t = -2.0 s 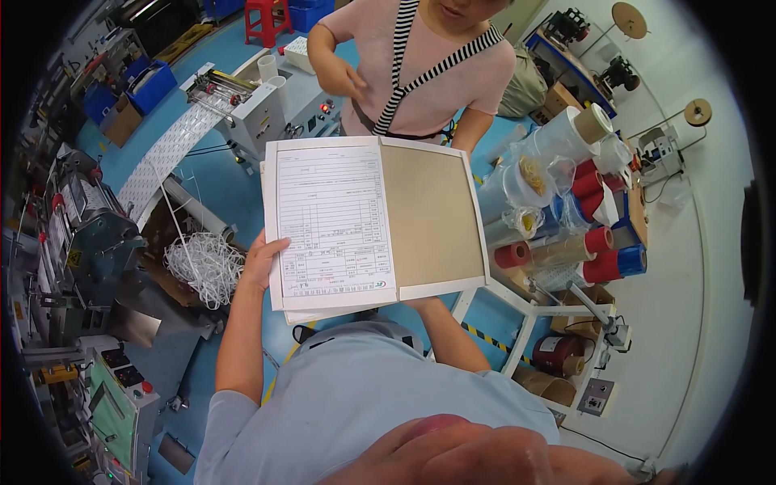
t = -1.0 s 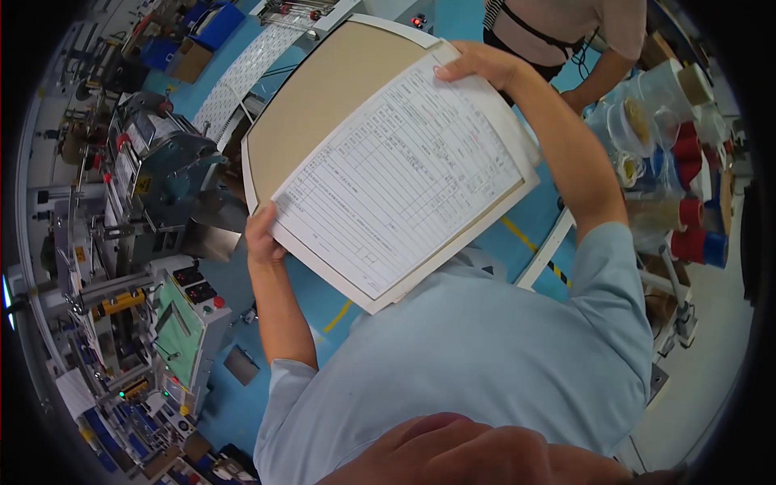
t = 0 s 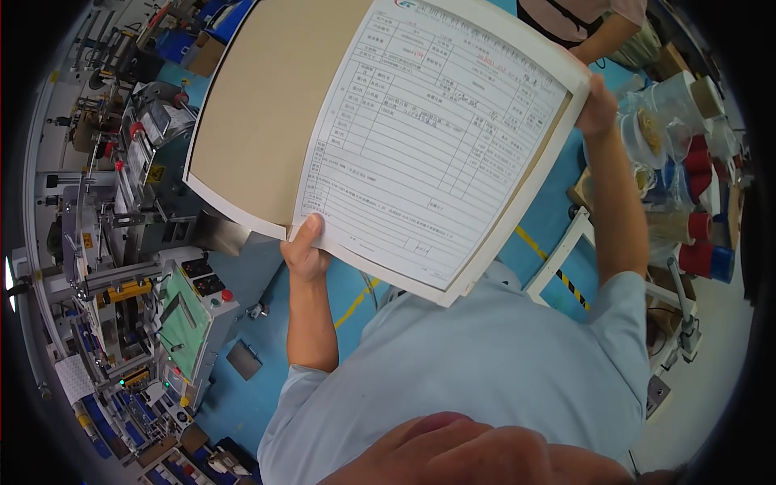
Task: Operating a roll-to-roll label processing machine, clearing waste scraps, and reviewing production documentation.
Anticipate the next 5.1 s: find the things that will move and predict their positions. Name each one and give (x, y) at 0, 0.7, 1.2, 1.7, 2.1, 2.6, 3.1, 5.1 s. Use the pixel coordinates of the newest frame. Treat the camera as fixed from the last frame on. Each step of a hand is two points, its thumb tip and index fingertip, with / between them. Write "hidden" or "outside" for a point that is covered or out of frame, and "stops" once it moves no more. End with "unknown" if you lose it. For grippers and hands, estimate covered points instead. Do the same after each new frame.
white file folder with blue characters: (370, 133) (394, 120) (398, 124) (403, 123) (372, 115) (455, 166) (397, 200) outside
left hand: (310, 218)/(310, 183) (370, 202)/(356, 168) (383, 204)/(371, 168) (338, 223)/(329, 185) (350, 218)/(337, 187) (367, 207)/(357, 177) (330, 267)/(328, 250) outside
right hand: (589, 81)/(541, 56) (543, 116)/(537, 92) (551, 103)/(543, 80) (540, 107)/(535, 82) (509, 136)/(508, 117) (513, 164)/(501, 154) (461, 196)/(449, 188) (352, 473)/(348, 466)

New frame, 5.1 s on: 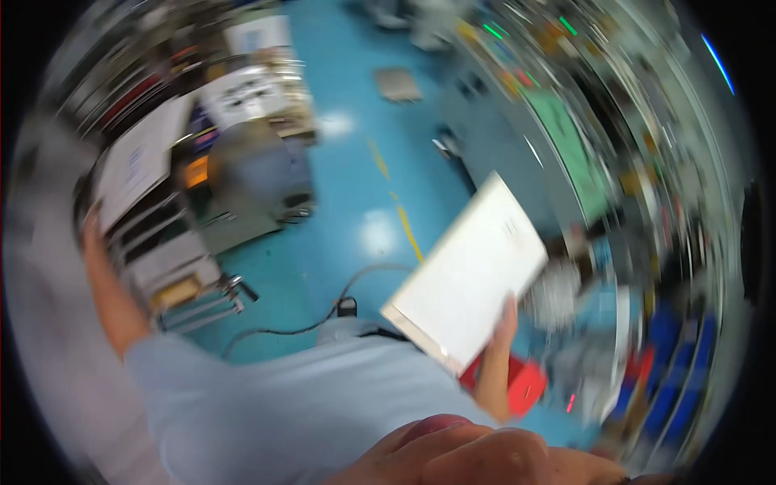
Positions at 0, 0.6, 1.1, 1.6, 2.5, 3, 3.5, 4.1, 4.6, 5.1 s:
white file folder with blue characters: (139, 161) (131, 188) (131, 188) hidden hidden hidden hidden hidden hidden hidden
white folder with small label and taped edges: (467, 273) (525, 323) (562, 417) (561, 433) (586, 393) (590, 410) (589, 417) (592, 414) (590, 411) (588, 408)
left hand: (77, 238)/(74, 228) (507, 298)/(505, 289) (564, 395)/(563, 391) unknown
right hand: (504, 285)/(494, 274) (548, 352)/(543, 337) (562, 444)/(563, 433) (562, 459)/(564, 453) (586, 431)/(586, 429) (586, 433)/(586, 431) (580, 444)/(579, 443) stops

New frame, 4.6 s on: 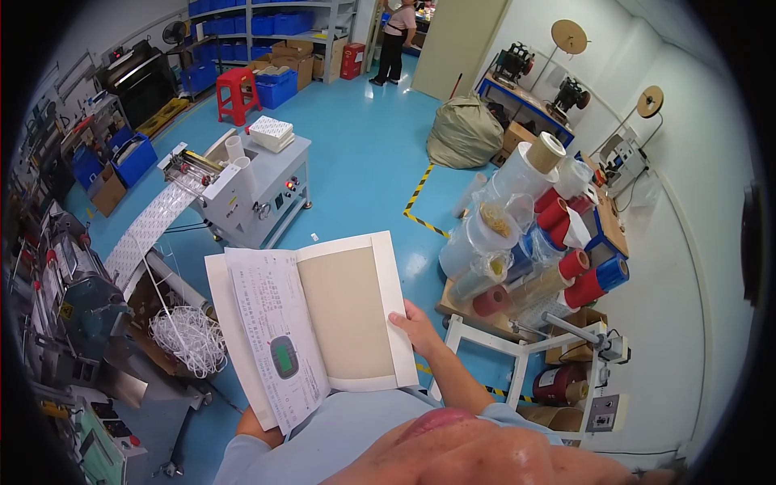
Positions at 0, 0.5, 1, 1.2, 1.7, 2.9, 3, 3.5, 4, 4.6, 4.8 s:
white folder with small label and taped edges: (318, 325) (313, 324) (321, 319) (333, 318) (361, 315) (403, 318) (401, 313) (372, 331) (369, 347) (354, 351) (354, 352)
spec sheet with green display drawing: hidden hidden hidden hidden (324, 314) (367, 268) (365, 258) (346, 259) (351, 267) (337, 270) (341, 272)
right hand: (391, 317)/(385, 303) (392, 316)/(388, 306) (410, 286)/(419, 270) (372, 255)/(376, 219) (352, 255)/(345, 241) (441, 232)/(435, 229) (442, 230)/(437, 222) (428, 267)/(429, 250) (438, 291)/(442, 274) (422, 291)/(422, 272) (424, 295)/(424, 277)

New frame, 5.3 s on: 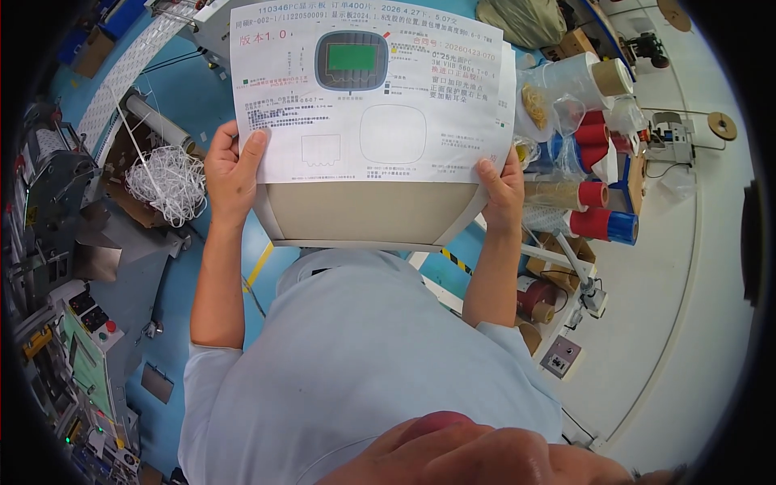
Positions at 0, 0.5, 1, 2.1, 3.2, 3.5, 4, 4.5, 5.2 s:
spec sheet with green display drawing: (370, 95) (379, 91) (374, 94) (370, 91) (376, 96) (373, 86) (370, 85) (378, 80) (372, 84)
right hand: (485, 159)/(486, 134) (493, 163)/(495, 138) (490, 162)/(491, 136) (501, 163)/(496, 138) (498, 176)/(500, 146) (485, 168)/(491, 142) (478, 168)/(484, 141) (490, 171)/(496, 144) (482, 171)/(489, 143)

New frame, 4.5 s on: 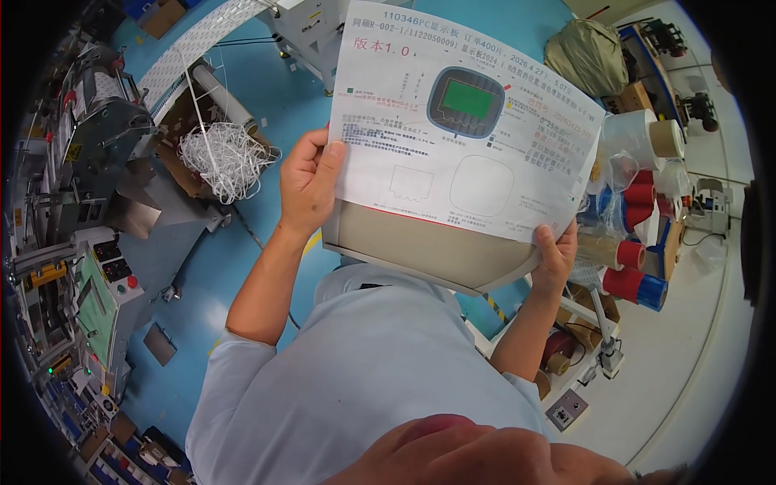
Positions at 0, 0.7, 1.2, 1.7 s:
left hand: (337, 144)/(345, 135) (333, 146)/(339, 144) (344, 149)/(347, 152) (323, 139)/(332, 135)

